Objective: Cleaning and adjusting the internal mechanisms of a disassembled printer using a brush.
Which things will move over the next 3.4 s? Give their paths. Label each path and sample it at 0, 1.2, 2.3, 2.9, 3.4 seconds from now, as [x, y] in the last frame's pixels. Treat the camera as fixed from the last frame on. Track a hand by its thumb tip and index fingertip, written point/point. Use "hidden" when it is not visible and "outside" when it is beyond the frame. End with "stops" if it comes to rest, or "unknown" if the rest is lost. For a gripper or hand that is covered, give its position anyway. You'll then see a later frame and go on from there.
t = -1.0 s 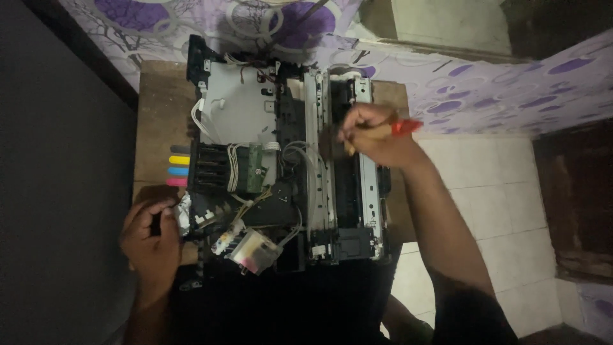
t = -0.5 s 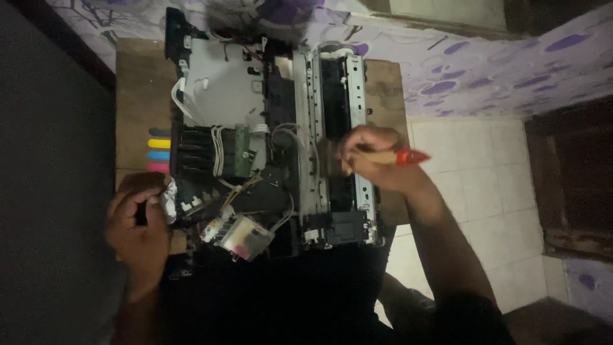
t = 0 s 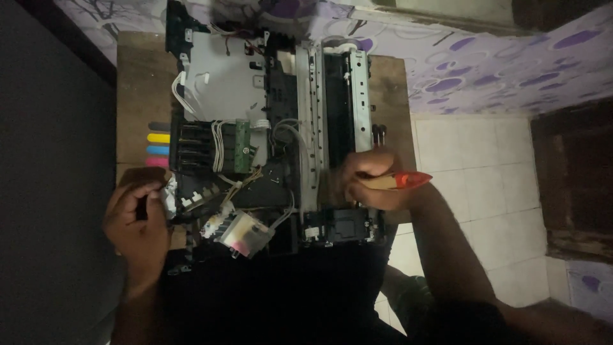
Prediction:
wooden paintbrush with red handle tip: [380, 182] [380, 187] [414, 148] [406, 141] [403, 140]
left hand: [151, 190]/[160, 183] [155, 189]/[162, 182] [119, 205]/[137, 205] [125, 201]/[135, 199] [129, 199]/[135, 196]
right hand: [343, 182]/[346, 186] [387, 169]/[363, 193] [408, 143]/[407, 133] [417, 178]/[409, 121] [423, 181]/[411, 123]

